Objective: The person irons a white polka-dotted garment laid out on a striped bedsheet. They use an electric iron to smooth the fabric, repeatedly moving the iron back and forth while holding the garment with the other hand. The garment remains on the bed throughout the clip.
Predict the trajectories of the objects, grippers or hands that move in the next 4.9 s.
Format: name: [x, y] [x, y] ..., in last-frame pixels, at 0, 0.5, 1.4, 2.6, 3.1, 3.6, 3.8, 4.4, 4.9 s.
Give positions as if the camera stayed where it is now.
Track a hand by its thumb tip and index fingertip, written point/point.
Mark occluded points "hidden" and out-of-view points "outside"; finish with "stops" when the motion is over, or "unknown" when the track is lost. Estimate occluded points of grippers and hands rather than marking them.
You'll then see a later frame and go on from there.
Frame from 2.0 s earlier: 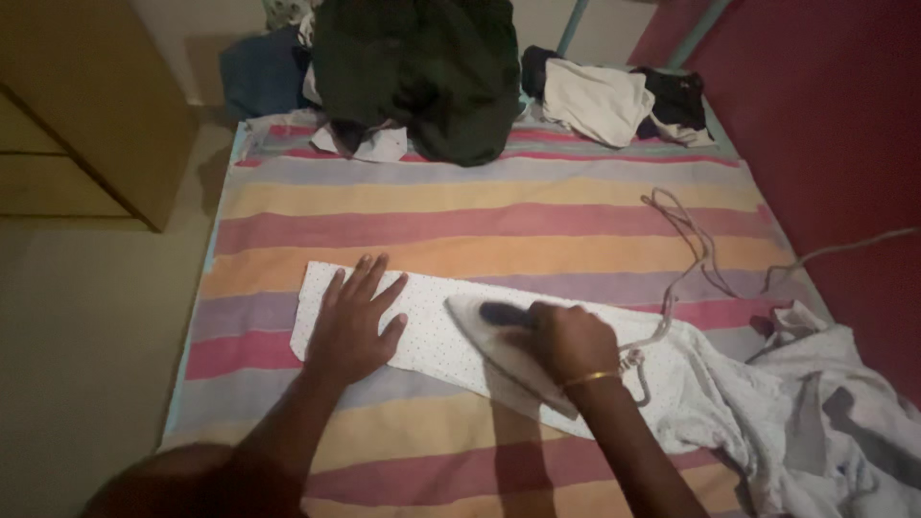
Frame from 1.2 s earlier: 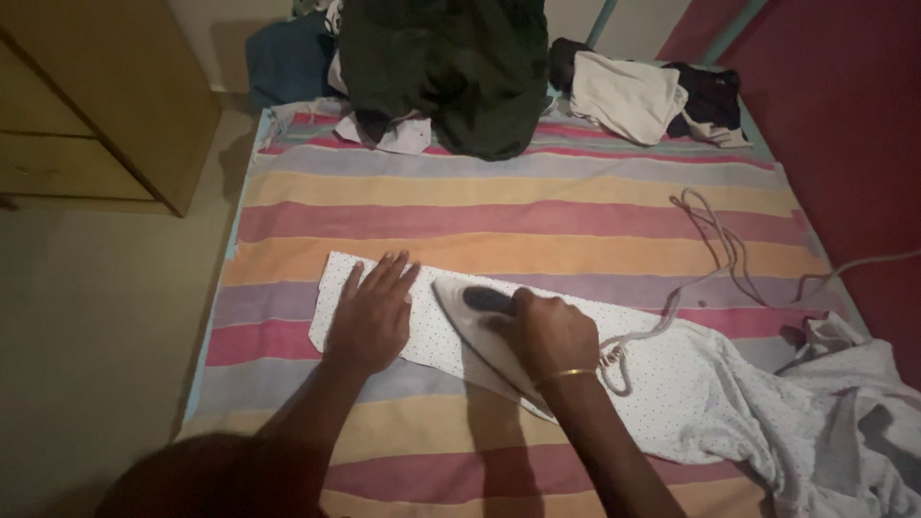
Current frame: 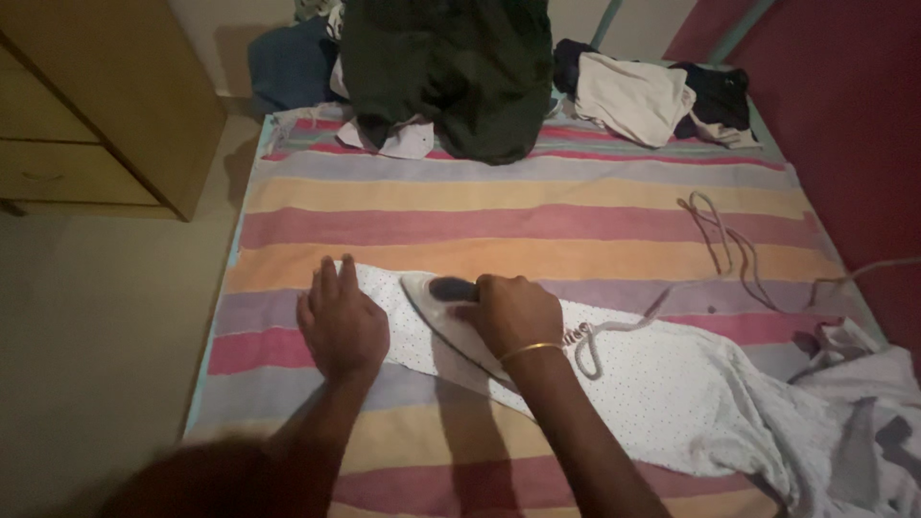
white and dark blue electric iron: [463, 317] [450, 315] [441, 344] [565, 335] [582, 340] [587, 338] [576, 340] [577, 336] [625, 353]
left hand: [360, 296]/[345, 258] [361, 297]/[351, 259] [356, 302]/[348, 258] [426, 310]/[412, 267] [493, 341]/[481, 293] [490, 340]/[476, 290] [497, 341]/[482, 291] [493, 339]/[476, 290] [491, 342]/[474, 290]
right hand: [450, 312]/[485, 308] [437, 310]/[470, 305] [432, 342]/[468, 336] [550, 326]/[586, 325] [570, 329]/[598, 333] [573, 329]/[608, 332] [566, 333]/[596, 336] [567, 329]/[597, 329] [609, 349]/[650, 340]

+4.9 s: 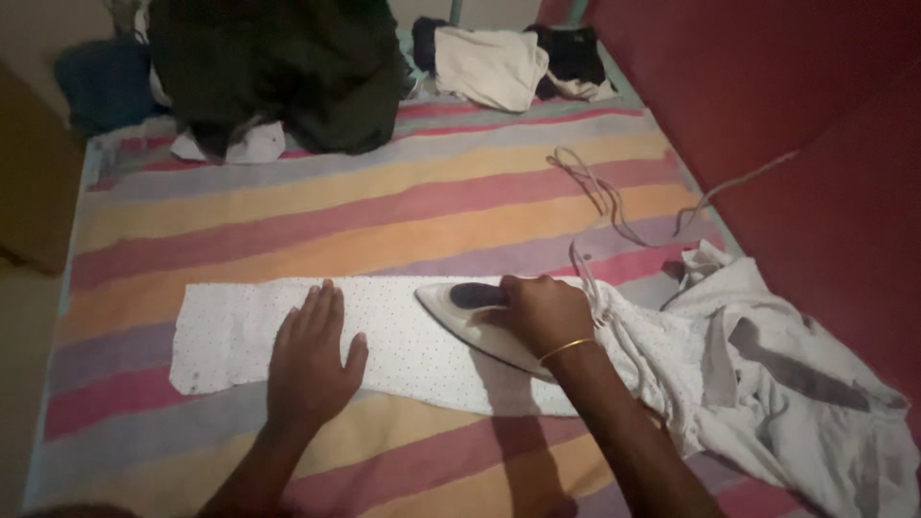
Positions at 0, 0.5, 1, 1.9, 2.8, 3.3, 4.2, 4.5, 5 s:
white and dark blue electric iron: [489, 319] [522, 328] [520, 346] [510, 335] [449, 327] [418, 337] [346, 332] [326, 324] [292, 314]
left hand: [361, 338]/[334, 290] [360, 336]/[334, 289] [360, 335]/[334, 287] [359, 333]/[332, 286] [357, 334]/[330, 287] [326, 332]/[321, 284] [238, 322]/[218, 275] [214, 317]/[188, 277] [197, 326]/[179, 284]
right hand: [472, 319]/[513, 301] [512, 328]/[541, 312] [513, 341]/[543, 332] [499, 336]/[534, 323] [431, 319]/[468, 312] [417, 325]/[440, 316] [334, 326]/[367, 317] [306, 319]/[349, 308] [273, 308]/[311, 297]

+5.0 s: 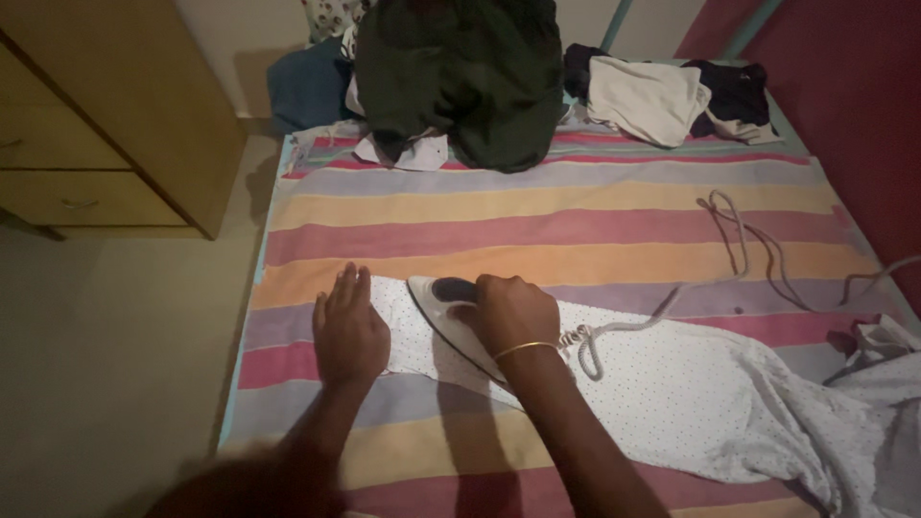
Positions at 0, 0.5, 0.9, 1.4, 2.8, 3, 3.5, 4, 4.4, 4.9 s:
white and dark blue electric iron: [465, 318] [453, 330] [454, 334] [487, 346] [569, 365] [588, 377] [633, 363] [627, 366] [624, 380] [649, 393]
left hand: [367, 309]/[360, 269] [362, 308]/[359, 269] [362, 307]/[359, 271] [365, 306]/[359, 271] [377, 300]/[371, 270] [421, 316]/[420, 281] [528, 353]/[522, 311] [519, 351]/[515, 307] stops
right hand: [452, 309]/[482, 305] [438, 328]/[472, 321] [441, 326]/[471, 320] [480, 336]/[511, 335] [558, 356]/[592, 356] [579, 363]/[616, 367] [620, 347]/[658, 357] [614, 356]/[652, 360] [611, 370]/[652, 371] [641, 386]/[677, 381]

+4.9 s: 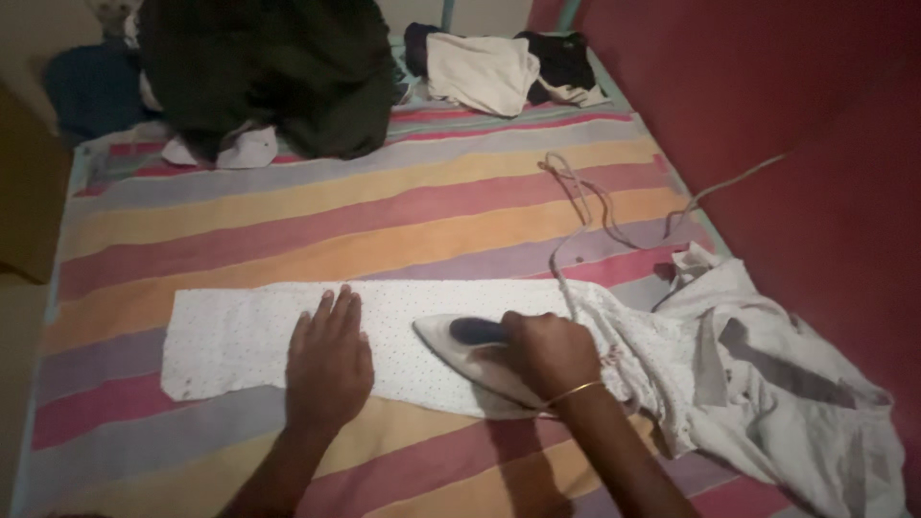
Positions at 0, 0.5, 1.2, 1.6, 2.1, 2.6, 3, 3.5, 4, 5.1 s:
white and dark blue electric iron: [488, 353] [508, 357] [539, 339] [505, 353] [472, 341] [455, 344] [428, 331] [414, 339] [414, 343] [525, 184]
left hand: [362, 337]/[351, 297] [364, 337]/[352, 299] [369, 350]/[355, 301] [363, 352]/[349, 302] [361, 352]/[346, 301] [364, 355]/[342, 301] [363, 354]/[338, 299] [363, 351]/[336, 298] stops
right hand: [479, 348]/[513, 336] [497, 357]/[539, 346] [530, 318]/[567, 323] [492, 343]/[528, 330] [459, 332]/[494, 320] [435, 336]/[471, 328] [409, 324]/[442, 315] [403, 329]/[439, 324] [405, 333]/[441, 329] [549, 194]/[566, 203]

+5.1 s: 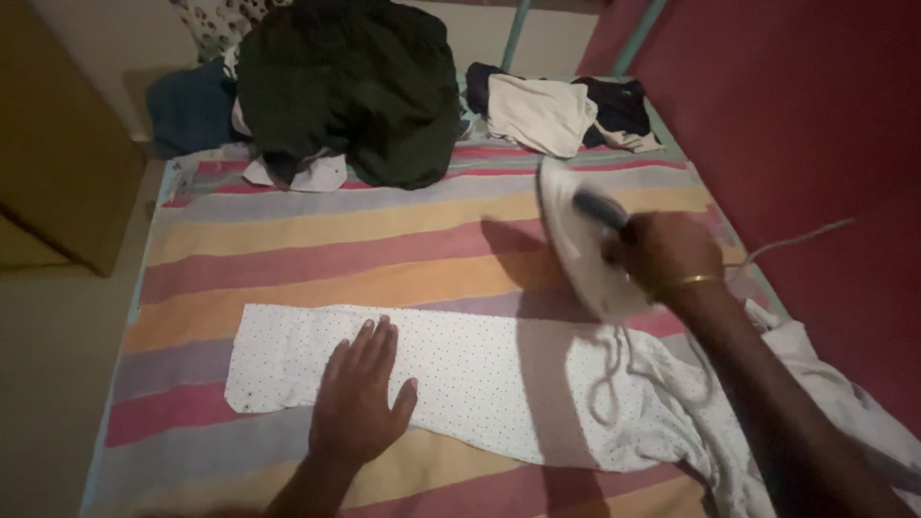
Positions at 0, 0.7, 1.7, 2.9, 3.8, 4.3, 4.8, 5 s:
white and dark blue electric iron: [593, 242] [524, 192] [500, 181] [502, 192] stops
white polka-dotted shirt: [633, 399] [633, 399] [633, 399] [673, 398] [714, 443] [598, 422] [623, 405] [640, 382]
left hand: [410, 383]/[386, 329] [410, 381]/[388, 324] [408, 380]/[388, 320] [314, 314]/[328, 298] [264, 316]/[298, 271] [440, 371]/[453, 324] [369, 324]/[379, 279] [388, 306]/[394, 265]
right hand: [607, 247]/[623, 257] [530, 218]/[532, 221] [510, 203]/[514, 202] [709, 353]/[723, 324] [569, 439]/[571, 402] [592, 397]/[621, 355] [654, 379]/[653, 369] [680, 347]/[682, 336]

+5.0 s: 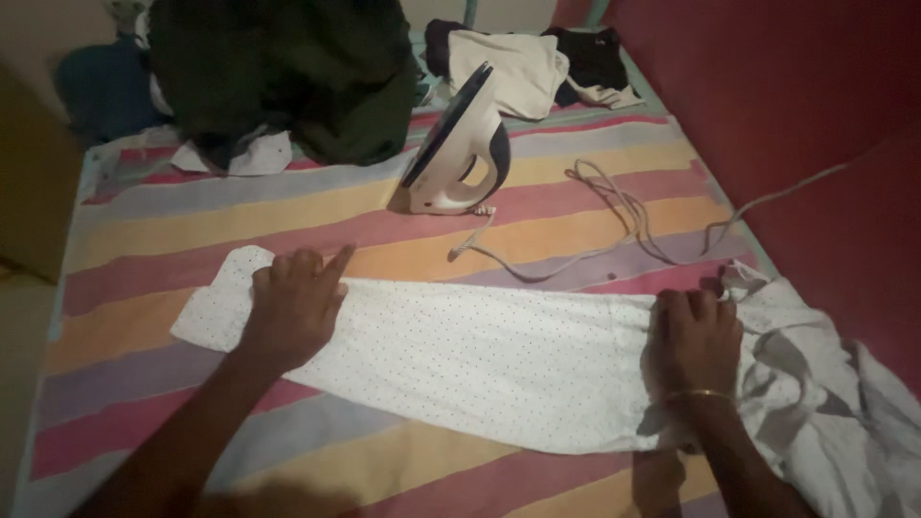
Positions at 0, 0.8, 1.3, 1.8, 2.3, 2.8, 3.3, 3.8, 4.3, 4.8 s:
white polka-dotted shirt: [612, 370] [553, 385] [579, 385] stops
left hand: [343, 295]/[347, 249] [320, 332]/[311, 279] [348, 324]/[343, 277] [290, 319]/[281, 272] [439, 354]/[437, 305] [376, 340]/[364, 288] [372, 345]/[361, 291] [374, 342]/[360, 286] stops
right hand: [661, 314]/[663, 302] [559, 348]/[600, 311] [393, 357]/[419, 302] [543, 336]/[582, 298] [484, 364]/[517, 312] [470, 349]/[513, 303] [416, 321]/[463, 279] [439, 333]/[481, 284] [423, 345]/[459, 289] [411, 360]/[436, 294]

